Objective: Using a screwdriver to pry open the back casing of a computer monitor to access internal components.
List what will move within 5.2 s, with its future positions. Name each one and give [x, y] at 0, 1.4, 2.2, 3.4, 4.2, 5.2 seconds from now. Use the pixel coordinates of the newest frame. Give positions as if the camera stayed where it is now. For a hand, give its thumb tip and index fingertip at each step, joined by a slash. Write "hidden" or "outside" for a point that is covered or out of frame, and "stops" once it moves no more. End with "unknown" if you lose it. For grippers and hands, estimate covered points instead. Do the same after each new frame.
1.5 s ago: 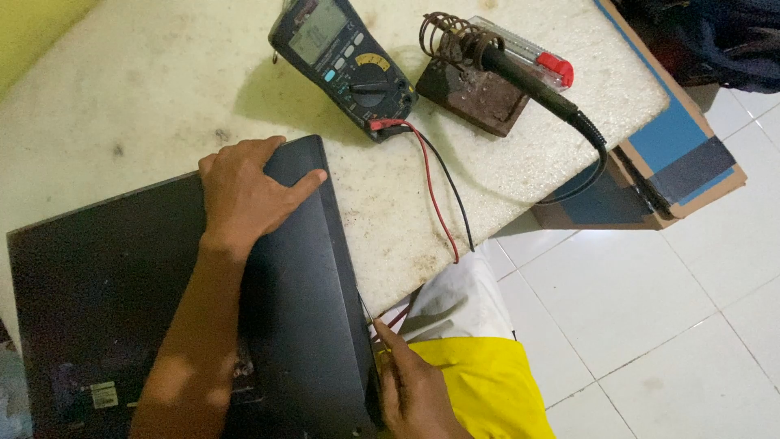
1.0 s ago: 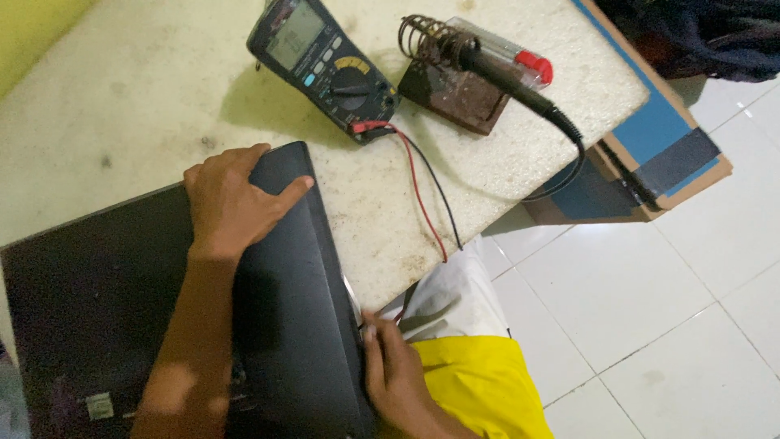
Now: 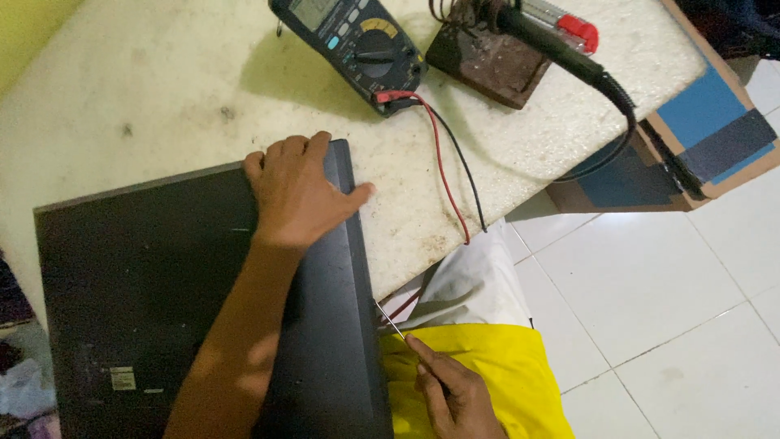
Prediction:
black computer monitor: [201, 310] [174, 320] [187, 322] [194, 315] [192, 316] [207, 321]
thin metal screwdriver: [402, 337] [359, 288] [374, 316] [386, 330] [419, 348] [388, 395]
left hand: [369, 191]/[326, 147] [310, 176]/[283, 164] [306, 178]/[278, 160] [307, 171]/[282, 157] [308, 169]/[278, 158] outside
right hand: [422, 371]/[408, 337] [377, 322]/[360, 285] [401, 350]/[378, 313] [419, 383]/[391, 330] [409, 369]/[398, 355] [369, 410]/[359, 417]

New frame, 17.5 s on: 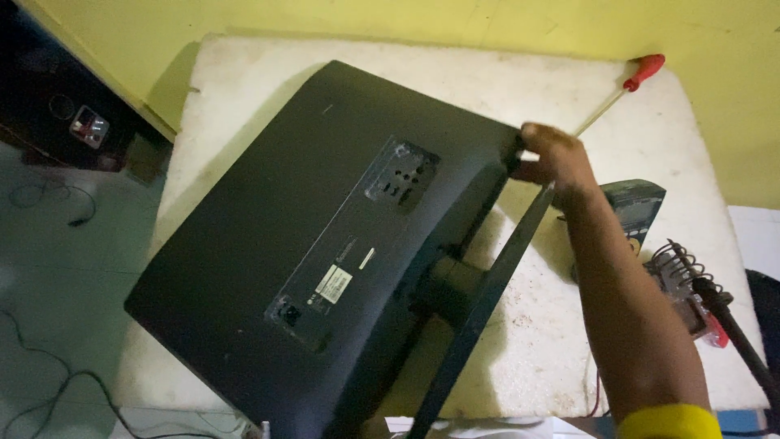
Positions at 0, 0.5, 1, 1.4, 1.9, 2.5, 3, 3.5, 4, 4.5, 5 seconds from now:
black computer monitor: [327, 238] [351, 212] [350, 212] [350, 212] [350, 212] [350, 212] [361, 199] [368, 199] [367, 199] [370, 199] [374, 202]
thin metal screwdriver: hidden hidden [374, 415] outside outside [486, 422] [493, 410] [489, 365] [491, 356] [501, 402] [480, 396]
right hand: [517, 126]/[522, 123] [551, 39]/[514, 67] [580, 66]/[587, 78] outside/[466, 433] outside outside/[486, 418] outside/[496, 407] [493, 396]/[487, 359] [503, 385]/[487, 355] [516, 425]/[495, 397] outside/[485, 392]

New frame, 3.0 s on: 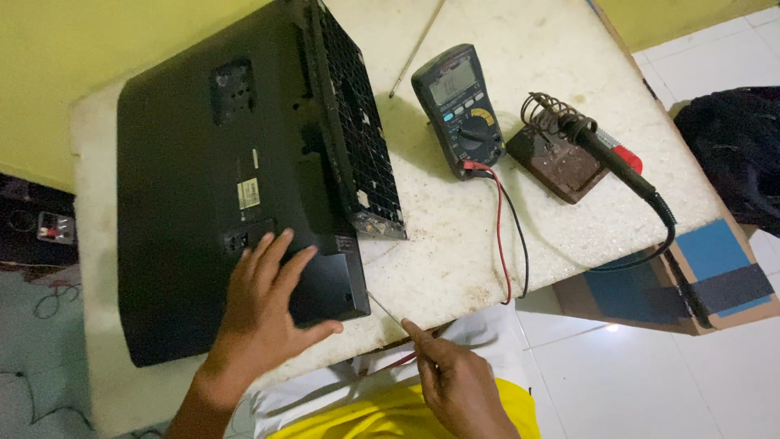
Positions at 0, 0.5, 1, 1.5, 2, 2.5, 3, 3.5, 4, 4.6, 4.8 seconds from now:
black computer monitor: [222, 180] [224, 178] [223, 178] [224, 178] [224, 178] [223, 179] [226, 179] [236, 174] [239, 171] [245, 169] [249, 169]
thin metal screwdriver: [401, 324] [385, 285] [378, 275] [394, 313] [385, 316] [385, 318] [385, 329] stops
left hand: [339, 330]/[311, 249] [356, 330]/[366, 256] [360, 323]/[361, 248] [361, 321]/[353, 234] [368, 316]/[356, 248] [360, 322]/[354, 253] [148, 280]/[112, 268] [158, 274]/[129, 264] [157, 274]/[129, 265] [161, 266]/[128, 267] [161, 272]/[123, 268]
right hand: [421, 359]/[403, 321] [391, 311]/[386, 280] [394, 297]/[379, 276] [410, 329]/[393, 311] [408, 356]/[390, 311] [405, 349]/[390, 310] [406, 347]/[388, 322] [396, 357]/[378, 321] [382, 335]/[386, 328] [388, 333]/[387, 327] [390, 340]/[386, 323]

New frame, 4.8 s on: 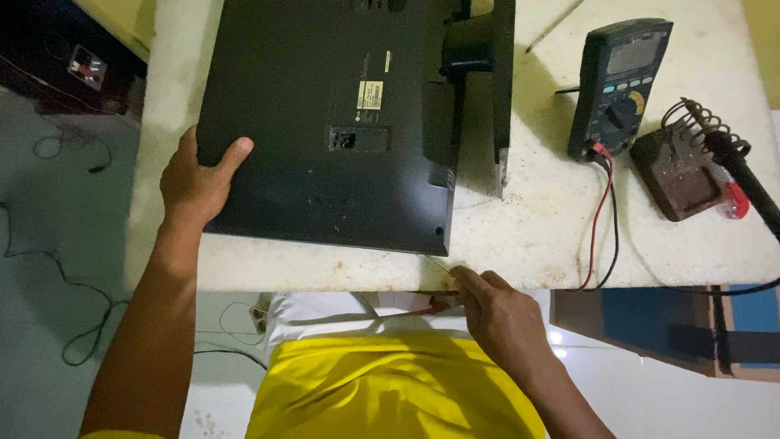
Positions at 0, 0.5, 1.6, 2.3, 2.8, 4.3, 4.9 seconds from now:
thin metal screwdriver: [451, 272] [432, 268] [392, 266] [402, 265] [407, 271] stops
left hand: [245, 143]/[199, 126] [247, 144]/[194, 125] [243, 134]/[193, 125] [239, 139]/[193, 127] [222, 173]/[194, 145] [184, 185]/[197, 160] [193, 180]/[199, 162]
right hand: [460, 287]/[454, 272] [443, 289]/[436, 270] [405, 294]/[396, 268] [406, 269]/[410, 276] [424, 289]/[430, 278] [442, 300]/[407, 273] [425, 286]/[409, 273]

